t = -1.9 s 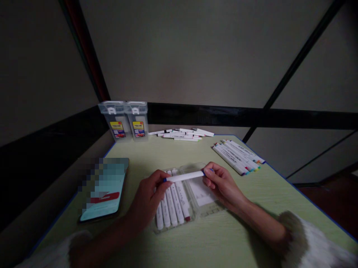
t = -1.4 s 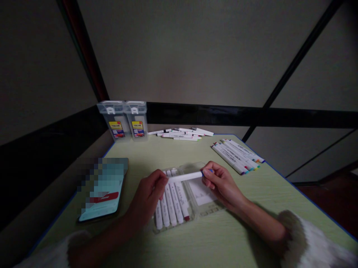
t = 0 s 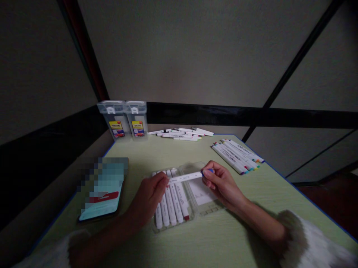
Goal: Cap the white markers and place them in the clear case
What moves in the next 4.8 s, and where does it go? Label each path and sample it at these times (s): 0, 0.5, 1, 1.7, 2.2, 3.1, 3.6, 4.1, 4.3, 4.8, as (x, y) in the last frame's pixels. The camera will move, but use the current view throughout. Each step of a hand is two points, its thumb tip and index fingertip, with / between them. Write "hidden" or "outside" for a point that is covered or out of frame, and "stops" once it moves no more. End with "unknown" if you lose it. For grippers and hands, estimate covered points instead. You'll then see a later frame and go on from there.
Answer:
white marker with blue cap: (189, 176) (190, 176) (192, 180) (194, 185) (196, 185) (199, 198) (199, 201) (183, 178) (183, 174) (182, 174)
left hand: (168, 179)/(164, 195) (170, 180)/(165, 198) (177, 192)/(176, 198) (186, 210)/(176, 215) (187, 212)/(178, 217) (175, 183)/(178, 179) (175, 183)/(178, 187) (158, 168)/(162, 172) (158, 167)/(161, 172) (158, 167)/(155, 178)
right hand: (203, 171)/(206, 175) (206, 169)/(205, 171) (206, 168)/(210, 174) (203, 177)/(200, 174) (201, 182)/(195, 181) (195, 191)/(182, 201) (192, 193)/(180, 203) (196, 177)/(188, 179) (200, 172)/(194, 173) (200, 173)/(195, 174)

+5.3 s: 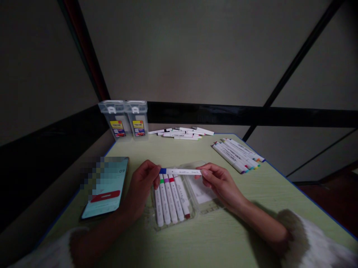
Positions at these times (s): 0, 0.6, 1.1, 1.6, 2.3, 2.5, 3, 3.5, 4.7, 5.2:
white marker with blue cap: (183, 172) (180, 174) (176, 179) (179, 184) (183, 187) (184, 188) (185, 190) (185, 191) (186, 191) (182, 192)
left hand: (161, 167)/(156, 177) (157, 165)/(158, 163) (160, 166)/(162, 160) (165, 170)/(163, 161) (171, 179)/(172, 165) (172, 180)/(175, 165) (172, 184)/(180, 175) (172, 188)/(182, 176) (172, 188)/(180, 180) (171, 186)/(178, 184)
right hand: (201, 171)/(197, 173) (197, 178)/(195, 181) (194, 200)/(185, 191) (193, 213)/(185, 199) (193, 213)/(194, 212) (192, 213)/(193, 212) (190, 217)/(190, 211) (196, 208)/(189, 205) (206, 196)/(184, 191) (205, 197)/(183, 191)

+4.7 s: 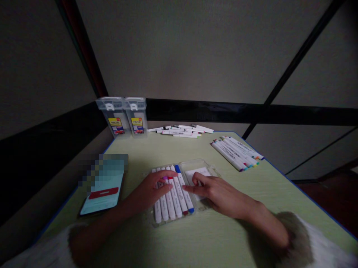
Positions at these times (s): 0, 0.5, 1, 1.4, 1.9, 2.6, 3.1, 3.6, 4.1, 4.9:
white marker with pale pink end: hidden hidden hidden hidden (184, 135) (189, 142) (181, 161) (184, 165) stops
left hand: (170, 186)/(178, 177) (169, 183)/(176, 181) (166, 178)/(170, 182) (166, 179)/(170, 183) (166, 180)/(172, 183) (159, 167)/(156, 156) (156, 159)/(162, 161) (161, 164)/(163, 173) (162, 168)/(166, 170) (161, 166)/(163, 172)
right hand: (204, 193)/(182, 188) (203, 194)/(181, 189) (201, 153)/(193, 154) (192, 138)/(191, 134) (190, 138)/(189, 137) (209, 144)/(213, 147) (208, 156)/(209, 161) (209, 158)/(207, 161) (210, 157)/(205, 157) (207, 160)/(206, 163)

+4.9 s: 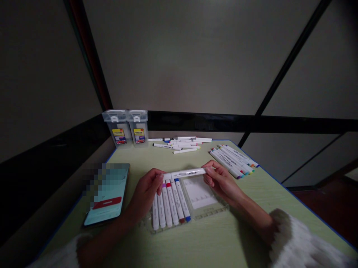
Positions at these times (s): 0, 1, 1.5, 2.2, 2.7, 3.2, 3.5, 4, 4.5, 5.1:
left hand: (164, 175)/(166, 181) (163, 173)/(159, 188) (164, 176)/(165, 186) (165, 176)/(169, 178) (165, 178)/(169, 179) (168, 185)/(172, 181) (167, 182)/(171, 178) (165, 177)/(162, 190) (168, 179)/(166, 188) (169, 184)/(172, 182)

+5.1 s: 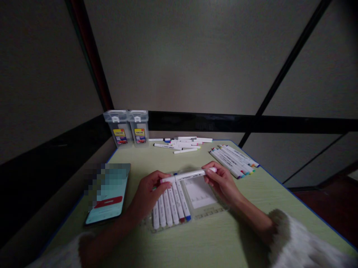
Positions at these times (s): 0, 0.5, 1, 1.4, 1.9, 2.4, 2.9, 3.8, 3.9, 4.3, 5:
left hand: (170, 183)/(172, 182) (170, 180)/(172, 181) (167, 175)/(168, 183) (166, 175)/(172, 178) (166, 175)/(172, 177) (165, 175)/(165, 186) (168, 179)/(172, 177) (169, 183)/(175, 177) (169, 180)/(174, 179) (166, 176)/(163, 192) (169, 179)/(171, 178)
right hand: (205, 169)/(204, 171) (206, 167)/(205, 175) (202, 171)/(205, 179) (201, 172)/(204, 177) (201, 176)/(202, 173) (200, 173)/(199, 176) (201, 171)/(200, 175) (203, 170)/(206, 179) (202, 170)/(205, 179) (202, 171)/(200, 174) (203, 168)/(206, 179)

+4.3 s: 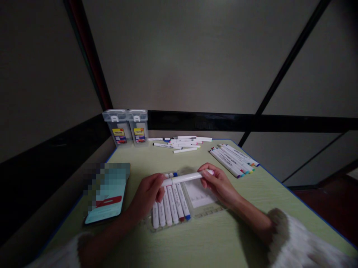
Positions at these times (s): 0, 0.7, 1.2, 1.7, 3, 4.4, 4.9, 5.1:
left hand: (166, 176)/(163, 191) (168, 178)/(170, 177) (167, 174)/(162, 190) (162, 173)/(159, 195) (168, 177)/(169, 181) stops
right hand: (202, 171)/(199, 174) (203, 168)/(205, 178) (203, 169)/(207, 186) (203, 170)/(202, 188) (204, 167)/(205, 178) (199, 176)/(198, 172) (200, 171)/(200, 178) (201, 170)/(201, 178)

